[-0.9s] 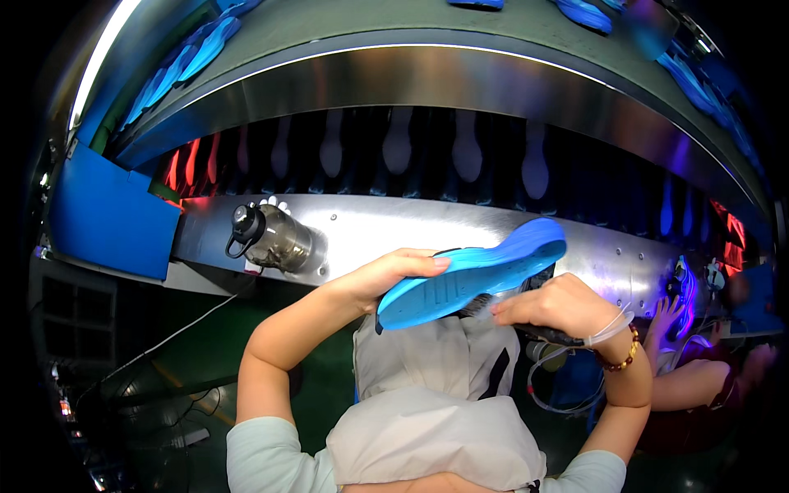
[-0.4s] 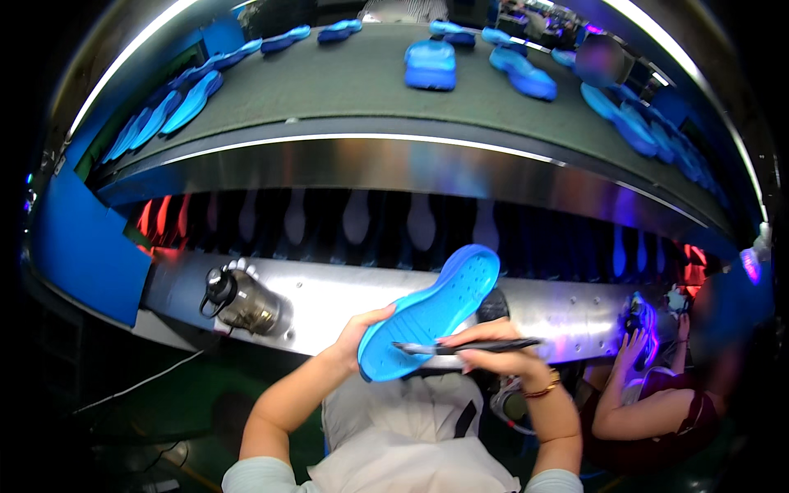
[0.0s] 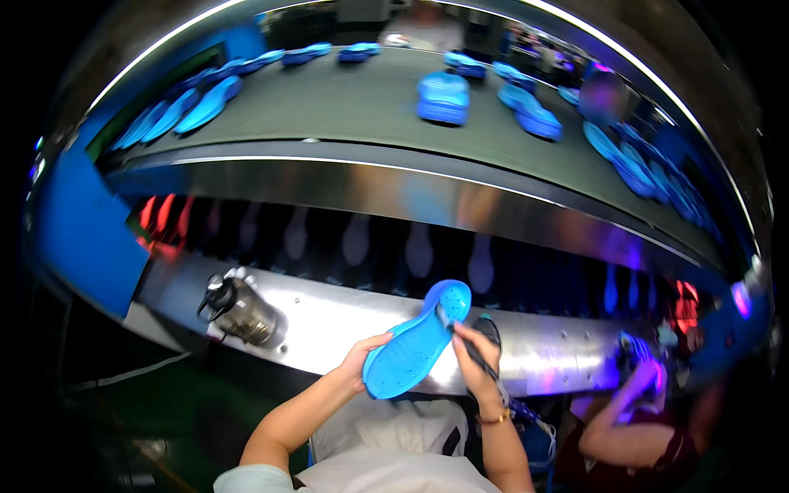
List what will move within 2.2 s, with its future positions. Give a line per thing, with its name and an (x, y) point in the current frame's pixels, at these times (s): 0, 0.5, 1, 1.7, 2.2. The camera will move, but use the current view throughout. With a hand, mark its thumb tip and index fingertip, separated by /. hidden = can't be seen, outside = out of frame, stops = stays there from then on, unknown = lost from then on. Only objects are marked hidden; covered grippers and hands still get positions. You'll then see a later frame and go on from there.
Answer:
blue shoe sole: (417, 341) (297, 103) (258, 94) stops
blue shoe sole: (443, 99) (443, 99) (458, 92) (425, 182) (429, 350)
black glue brush with hose: (469, 345) (484, 356) (489, 353) (510, 360) (482, 340)
left hand: (391, 335)/(412, 335) (240, 131)/(289, 101) (462, 97)/(435, 50) (394, 260)/(407, 215) (388, 319)/(449, 325)
right hand: (459, 338)/(459, 328) (503, 356)/(491, 351) (509, 354)/(498, 347) (528, 363)/(518, 352) (489, 348)/(485, 334)

